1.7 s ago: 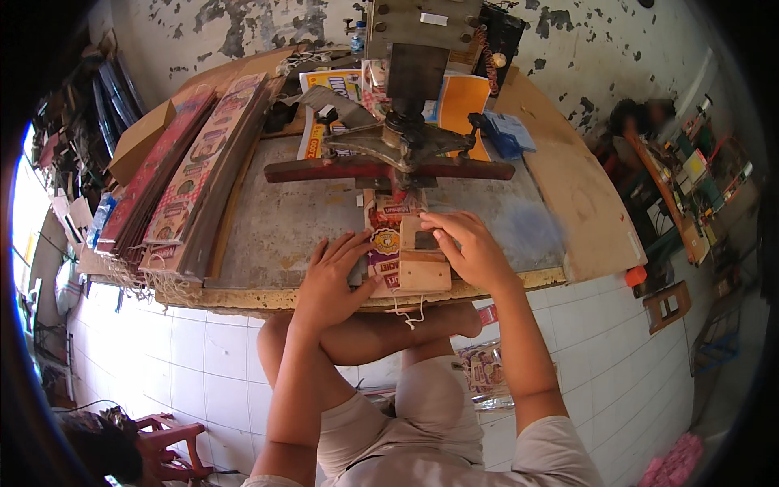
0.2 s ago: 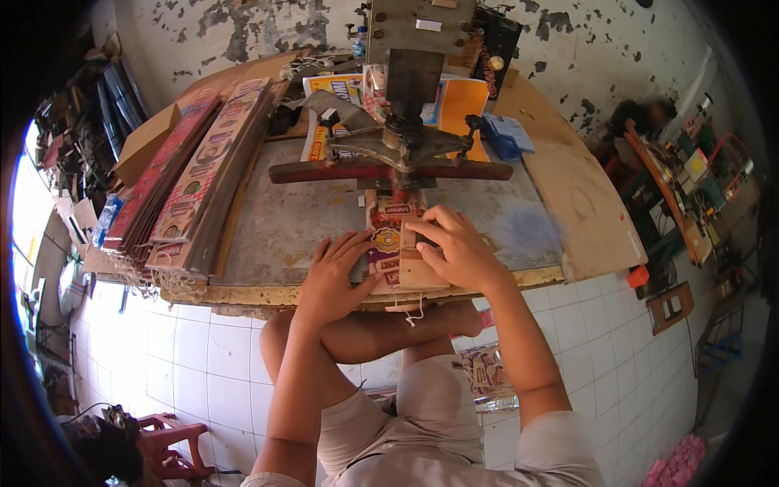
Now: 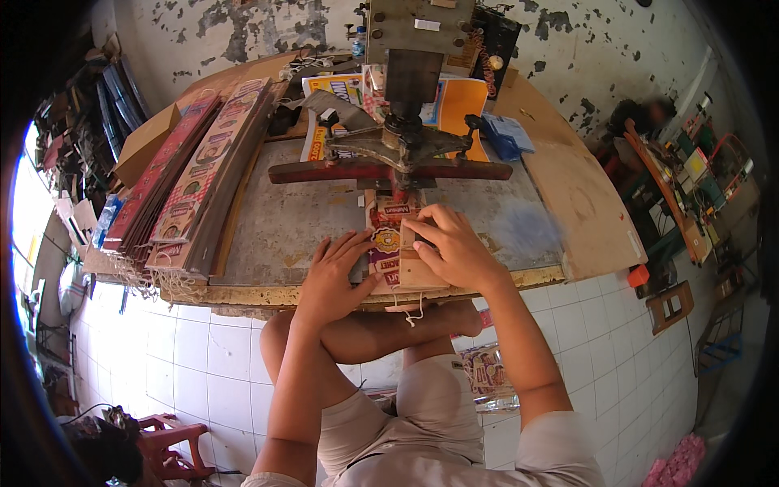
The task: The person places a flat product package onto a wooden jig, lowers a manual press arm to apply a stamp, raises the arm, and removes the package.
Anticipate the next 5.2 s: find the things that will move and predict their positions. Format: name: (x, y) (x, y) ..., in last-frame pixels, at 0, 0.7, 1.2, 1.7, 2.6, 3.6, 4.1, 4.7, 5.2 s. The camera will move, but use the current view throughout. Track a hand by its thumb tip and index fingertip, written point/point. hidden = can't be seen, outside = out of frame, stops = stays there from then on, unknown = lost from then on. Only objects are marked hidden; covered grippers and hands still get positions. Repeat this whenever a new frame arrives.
right hand: (419, 246)/(408, 224) (438, 239)/(425, 220) (438, 238)/(426, 206) (430, 251)/(426, 205) (426, 254)/(430, 202) (426, 254)/(429, 209) (449, 244)/(456, 216) (441, 253)/(444, 226) (440, 255)/(442, 235)

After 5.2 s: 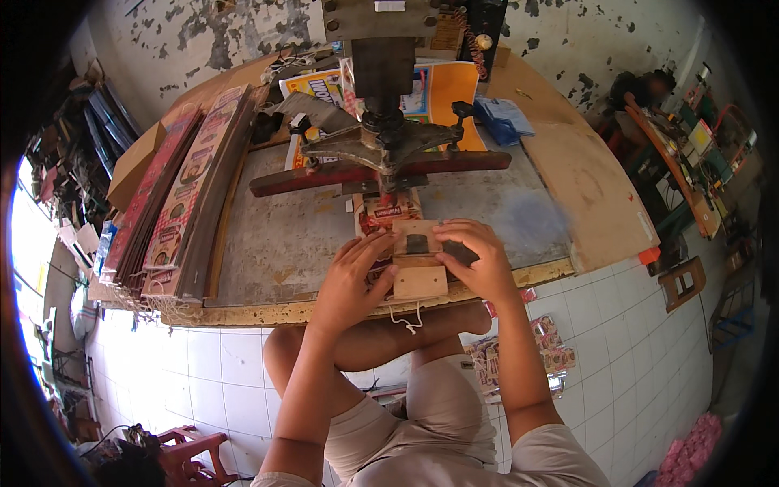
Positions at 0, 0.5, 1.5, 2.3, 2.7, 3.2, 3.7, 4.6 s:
left hand: (394, 268)/(394, 235) (395, 268)/(396, 238) (394, 268)/(396, 237) (390, 269)/(390, 245) (390, 270)/(389, 246) (390, 270)/(391, 245) (370, 258)/(369, 232) (362, 267)/(354, 236)
right hand: (439, 256)/(439, 236) (440, 256)/(439, 239) (440, 255)/(440, 240) (440, 255)/(445, 243) (440, 255)/(446, 244) (440, 254)/(447, 245) (444, 245)/(449, 234) (432, 283)/(434, 255)

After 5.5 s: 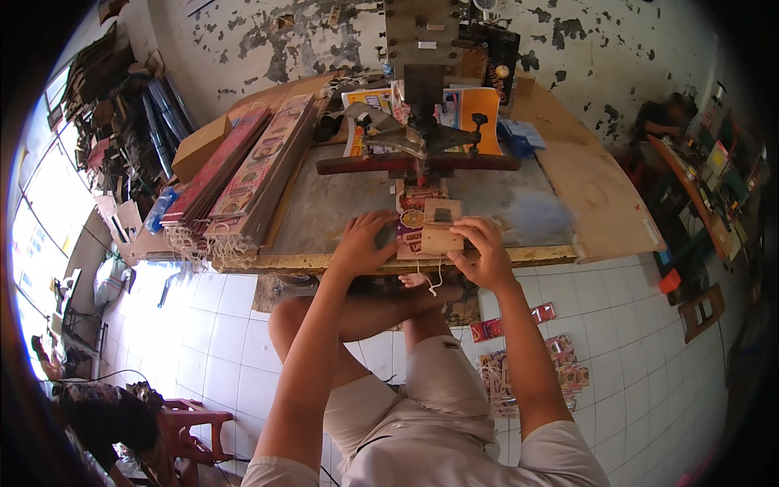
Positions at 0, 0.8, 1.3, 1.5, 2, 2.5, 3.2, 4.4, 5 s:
small wooden jig block with a square cutout: (442, 226) (443, 227) (443, 227) (443, 228) (443, 227) (443, 226) (443, 229) (439, 231) (425, 202)
right hand: (450, 254)/(455, 231) (450, 257)/(456, 234) (449, 257)/(455, 234) (450, 258)/(456, 233) (454, 255)/(456, 233) (455, 251)/(456, 232) (455, 258)/(456, 235) (451, 269)/(450, 241) (433, 222)/(428, 202)

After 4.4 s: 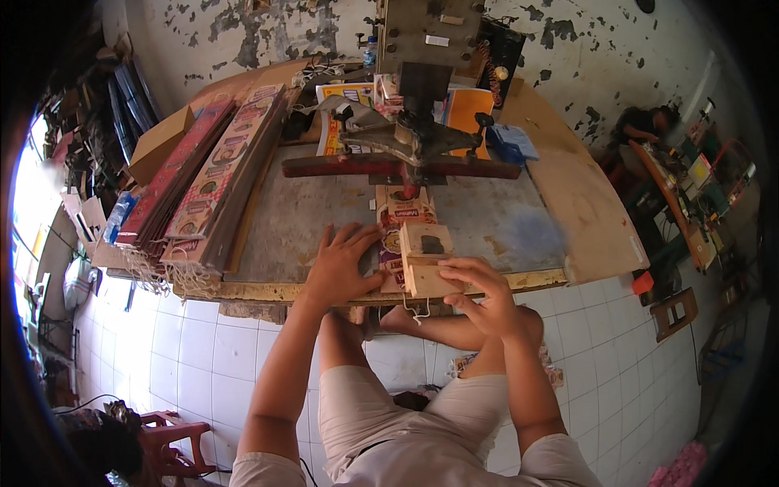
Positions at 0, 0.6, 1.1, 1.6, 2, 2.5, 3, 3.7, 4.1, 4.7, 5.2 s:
small wooden jig block with a square cutout: (430, 259) (409, 218) stops
right hand: (442, 301)/(442, 271) (418, 241)/(413, 218) (416, 246)/(412, 223) (422, 245)/(418, 222) (426, 235)/(430, 216) (432, 237)/(434, 223) stops

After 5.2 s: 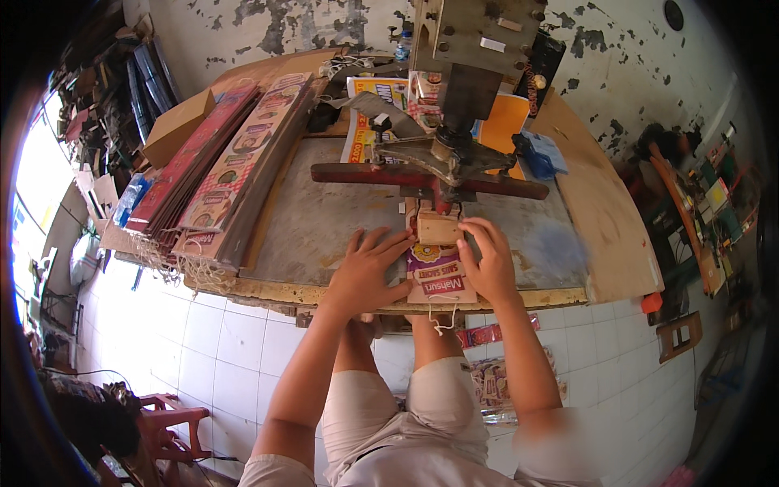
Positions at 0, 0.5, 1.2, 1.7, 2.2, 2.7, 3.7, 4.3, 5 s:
small wooden jig block with a square cutout: (438, 228) (438, 228) (455, 266) (584, 251) (593, 255) stops
left hand: (408, 283)/(411, 239) (408, 283)/(414, 247) (381, 310)/(374, 283) (374, 316)/(361, 290) (373, 317)/(360, 292) stops
right hand: (461, 242)/(464, 226) (452, 252)/(457, 234) (474, 301)/(482, 288) (582, 280)/(589, 279) (596, 272)/(602, 269) (521, 305)/(532, 284) (501, 314)/(510, 292) stops

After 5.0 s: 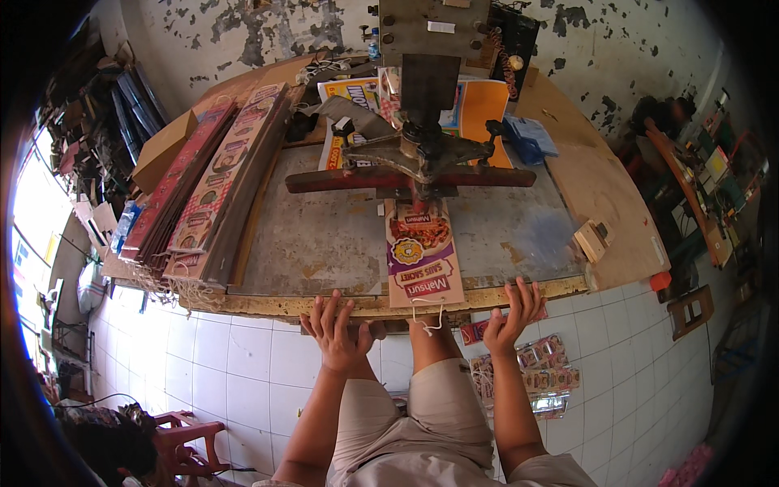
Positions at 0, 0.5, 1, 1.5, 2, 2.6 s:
flat Mahsuri sauce sachet package with string loop: (422, 247) (422, 247) (422, 247) (423, 244) (423, 236) (475, 241)
right hand: (497, 309)/(507, 285) (497, 309)/(508, 285) (493, 308)/(505, 285) (425, 303)/(434, 260) (420, 306)/(430, 256) (518, 309)/(506, 275)

